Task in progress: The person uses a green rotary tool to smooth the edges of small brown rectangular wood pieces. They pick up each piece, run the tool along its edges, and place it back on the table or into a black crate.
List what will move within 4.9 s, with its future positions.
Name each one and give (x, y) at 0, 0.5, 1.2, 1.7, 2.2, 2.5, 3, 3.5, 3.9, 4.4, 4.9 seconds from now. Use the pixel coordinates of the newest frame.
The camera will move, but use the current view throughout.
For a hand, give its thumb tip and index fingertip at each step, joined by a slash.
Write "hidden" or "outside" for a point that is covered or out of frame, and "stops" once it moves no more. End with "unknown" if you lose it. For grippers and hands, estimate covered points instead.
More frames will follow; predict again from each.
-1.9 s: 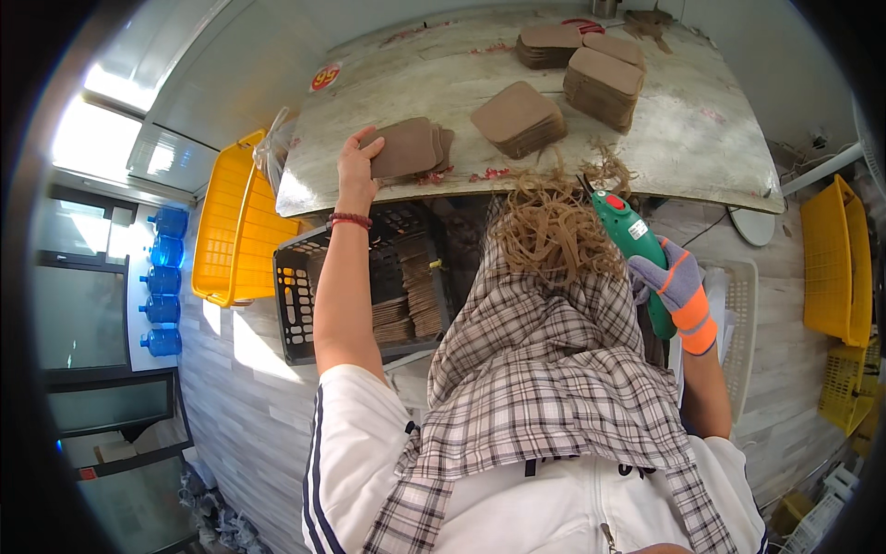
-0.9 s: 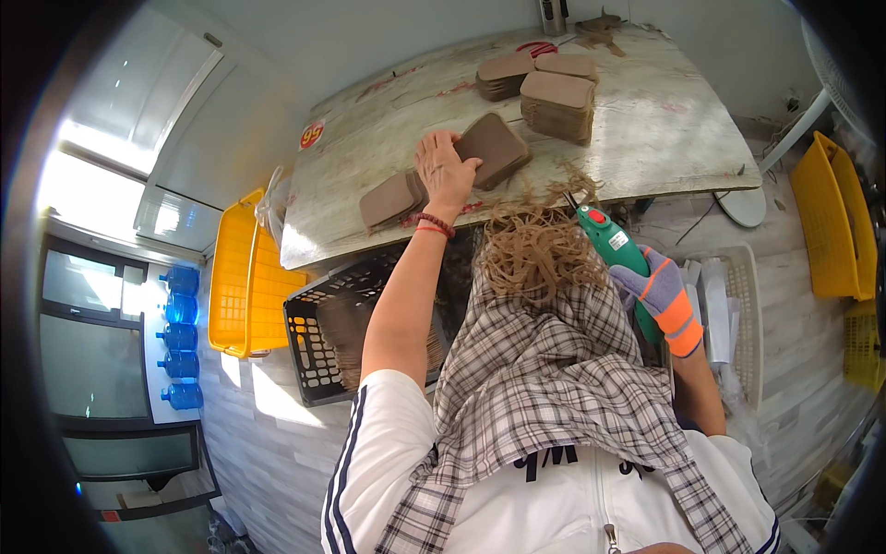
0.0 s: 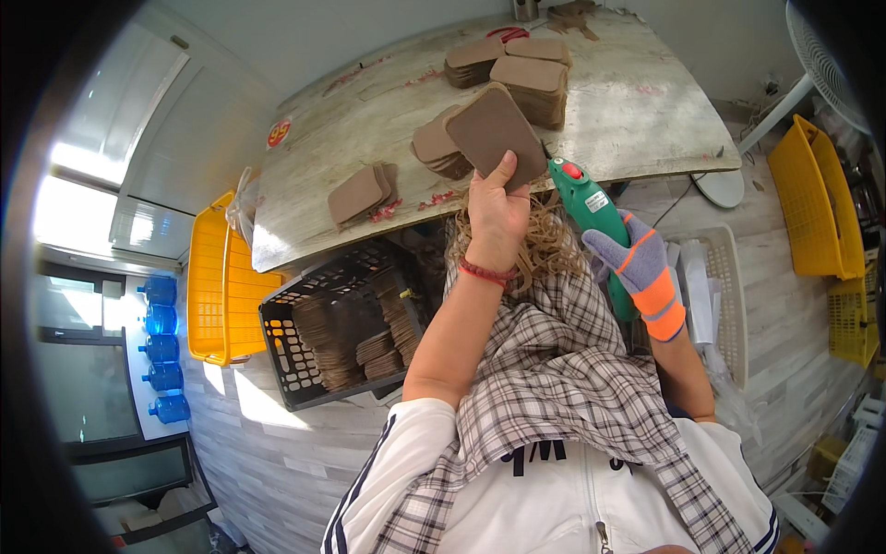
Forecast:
green rotary cutting tool: (595, 213) (607, 195) (600, 233) (597, 238) (584, 253) (570, 253) (580, 238) (588, 239) (589, 237) (590, 221) (592, 218)
brown rectangular piece: (496, 137) (523, 172) (515, 222) (482, 223) (485, 240) (496, 262) (348, 190) stops
brown rectangular piece: (436, 134) (436, 134) (436, 134) (436, 134) (436, 134) (436, 134) (436, 134) (447, 132) (447, 135) (473, 143) (495, 149)
left hand: (508, 153)/(495, 139) (531, 193)/(526, 174) (503, 238)/(509, 217) (473, 218)/(466, 205) (483, 226)/(482, 214) (500, 249)/(502, 232) (343, 188)/(333, 178) (441, 149)/(426, 124) (435, 147)/(417, 128) (484, 153)/(465, 141) (508, 162)/(490, 149)
right hand: (587, 234)/(593, 222) (599, 218)/(606, 207) (595, 259)/(599, 238) (593, 264)/(596, 249) (581, 279)/(587, 261) (568, 278)/(572, 258) (581, 263)/(586, 248) (585, 263)/(591, 249) (586, 261)/(592, 245) (582, 241)/(591, 228) (581, 238)/(591, 228)

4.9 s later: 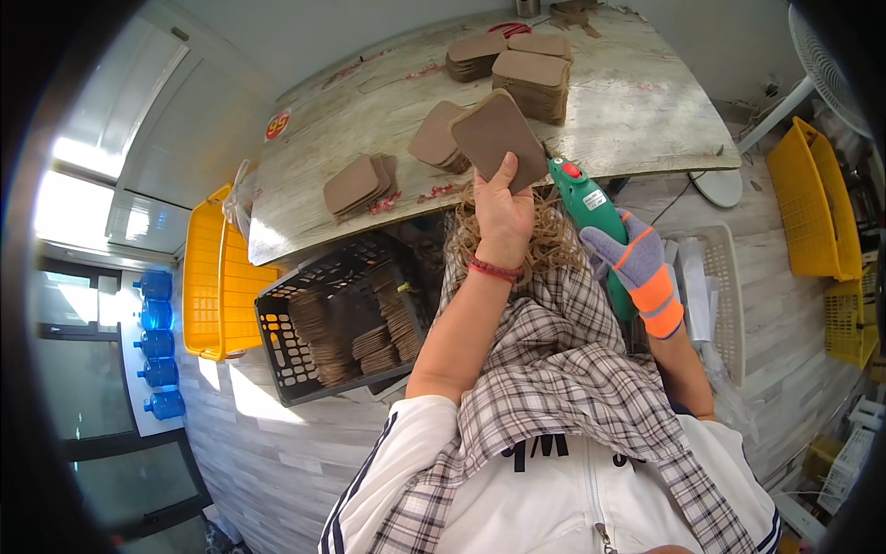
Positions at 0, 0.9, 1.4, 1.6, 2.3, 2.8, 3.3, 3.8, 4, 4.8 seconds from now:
green rotary cutting tool: (594, 212) (616, 238) (598, 231) (596, 236) (576, 253) (556, 238) (578, 237) (584, 234) (589, 215) (611, 191)
brown rectangular piece: (498, 140) (509, 200) (508, 226) (483, 222) (485, 245) (460, 234) (349, 178) stops
brown rectangular piece: (436, 133) (436, 133) (436, 133) (436, 133) (436, 133) (436, 133) (436, 133) (444, 122) (452, 110) (528, 144)
left hand: (511, 155)/(492, 141) (499, 214)/(502, 189) (496, 231)/(496, 211) (476, 220)/(466, 207) (485, 231)/(482, 219) (440, 215)/(435, 186) (415, 147)/(391, 132) (440, 133)/(421, 132) (457, 125)/(445, 118) (534, 166)/(521, 146)
right hand: (583, 231)/(593, 222) (608, 262)/(614, 241) (592, 255)/(596, 240) (591, 260)/(594, 245) (573, 278)/(578, 259) (554, 266)/(559, 246) (576, 260)/(583, 245) (581, 255)/(589, 241) (582, 237)/(591, 225) (601, 212)/(607, 204)

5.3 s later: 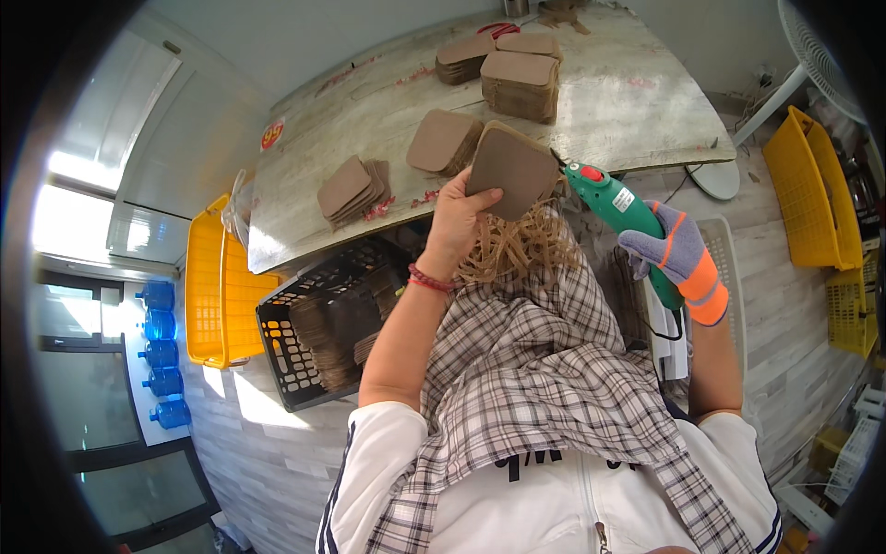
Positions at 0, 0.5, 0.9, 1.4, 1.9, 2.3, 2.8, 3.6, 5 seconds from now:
green rotary cutting tool: (624, 211) (598, 217) (592, 232) (577, 241) (553, 227) (585, 225) (584, 225) (590, 205) (594, 218)
brown rectangular piece: (514, 170) (518, 213) (473, 213) (489, 233) (443, 221) (339, 187) stops
brown rectangular piece: (438, 140) (438, 140) (438, 140) (438, 140) (438, 140) (438, 140) (442, 132) (489, 125) (511, 212)
left hand: (500, 190)/(500, 166) (500, 225)/(506, 201) (462, 199)/(456, 190) (485, 213)/(486, 202) (419, 200)/(420, 185) (363, 162)/(340, 150) (442, 142)/(420, 137) (493, 143)/(480, 131) (493, 223)/(500, 200)
right hand: (620, 237)/(624, 221) (593, 243)/(598, 229) (588, 257)/(593, 243) (573, 266)/(579, 249) (551, 254)/(558, 236) (583, 247)/(587, 233) (582, 248)/(588, 233) (579, 227)/(588, 211) (589, 244)/(593, 226)

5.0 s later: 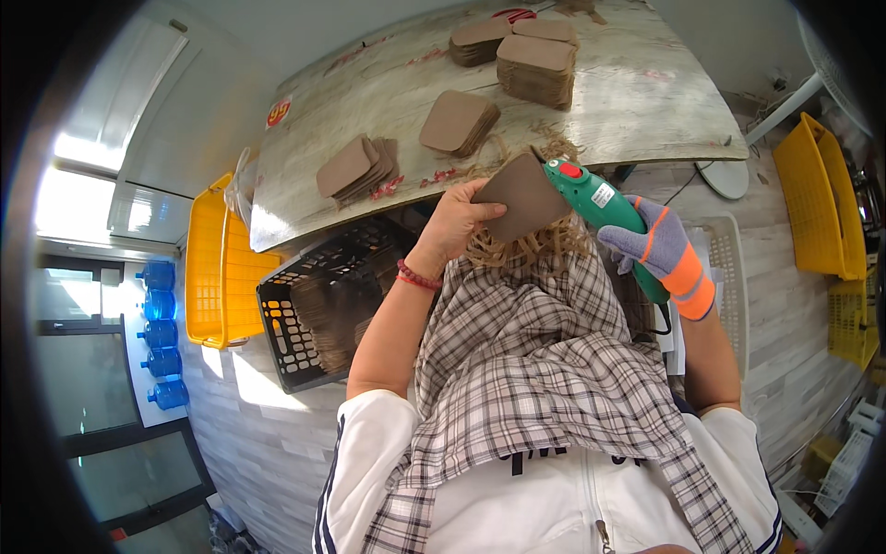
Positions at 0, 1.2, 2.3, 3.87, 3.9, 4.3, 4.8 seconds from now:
green rotary cutting tool: (606, 208) (579, 237) (590, 223) (605, 176) (607, 175) (624, 178) (613, 209)
brown rectangular piece: (522, 197) (484, 227) (340, 167) stops
brown rectangular piece: (453, 120) (453, 120) (453, 120) (519, 124) (523, 127) (529, 147) (518, 181)
left hand: (502, 207)/(509, 185) (480, 208)/(481, 198) (393, 137)/(368, 123) (528, 144)/(511, 124) (532, 147)/(515, 127) (525, 168)/(517, 142) (504, 197)/(509, 168)
right hand: (602, 234)/(605, 215) (578, 263)/(582, 246) (588, 245)/(596, 232) (595, 197)/(603, 190) (597, 195)/(604, 188) (616, 201)/(622, 190) (607, 235)/(612, 216)

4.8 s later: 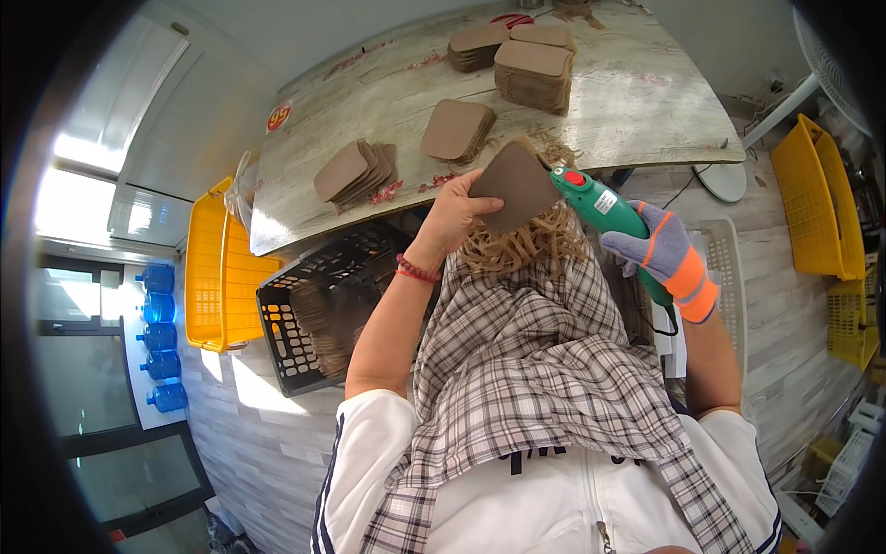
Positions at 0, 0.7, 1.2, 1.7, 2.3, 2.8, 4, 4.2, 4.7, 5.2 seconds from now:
green rotary cutting tool: (609, 213) (596, 224) (575, 223) (589, 207) (593, 216) (593, 196) (615, 201) (610, 213) (595, 213) (583, 230)
brown rectangular piece: (515, 186) (478, 199) (497, 226) (335, 168) stops
brown rectangular piece: (454, 129) (454, 129) (454, 129) (454, 129) (457, 123) (463, 104) (507, 161) (506, 176) (491, 200) (474, 213)
left hand: (502, 202)/(506, 173) (471, 185)/(466, 173) (497, 211)/(499, 196) (328, 163)/(322, 156) (455, 136)/(429, 125) (468, 121)/(456, 110) (497, 178)/(494, 153) (492, 190)/(494, 164) (479, 205)/(480, 185) (464, 195)/(465, 184)
right hand: (604, 239)/(608, 220) (593, 250)/(596, 233) (571, 250)/(576, 232) (586, 230)/(591, 218) (590, 238)/(597, 225) (584, 216)/(594, 203) (611, 224)/(617, 208) (606, 239)/(610, 218) (592, 240)/(598, 227) (581, 255)/(586, 238)

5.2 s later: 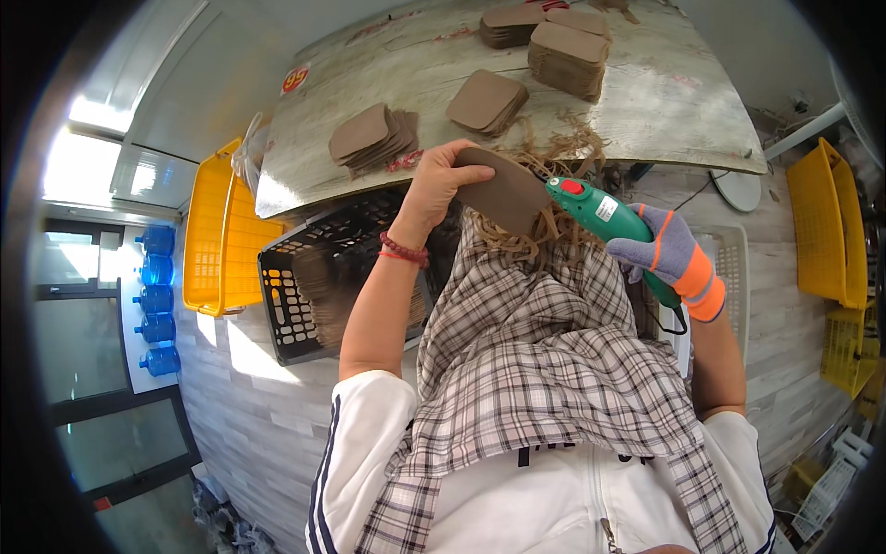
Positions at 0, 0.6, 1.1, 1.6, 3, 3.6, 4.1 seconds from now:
green rotary cutting tool: (611, 220) (576, 206) (616, 211) (616, 211) (631, 165) (600, 217) (594, 214)
brown rectangular piece: (501, 190) (491, 203) (355, 131) stops
brown rectangular piece: (482, 100) (482, 100) (482, 100) (485, 88) (542, 129) (490, 190) (455, 199)
left hand: (491, 171)/(492, 160) (473, 174)/(475, 152) (424, 105)/(396, 87) (482, 104)/(460, 98) (539, 150)/(534, 130) (487, 202)/(491, 178) (458, 191)/(449, 173)
right hand: (607, 246)/(612, 228) (573, 232)/(580, 213) (612, 235)/(619, 221) (610, 232)/(619, 220) (623, 189)/(631, 184) (595, 243)/(603, 223) (589, 242)/(594, 221)

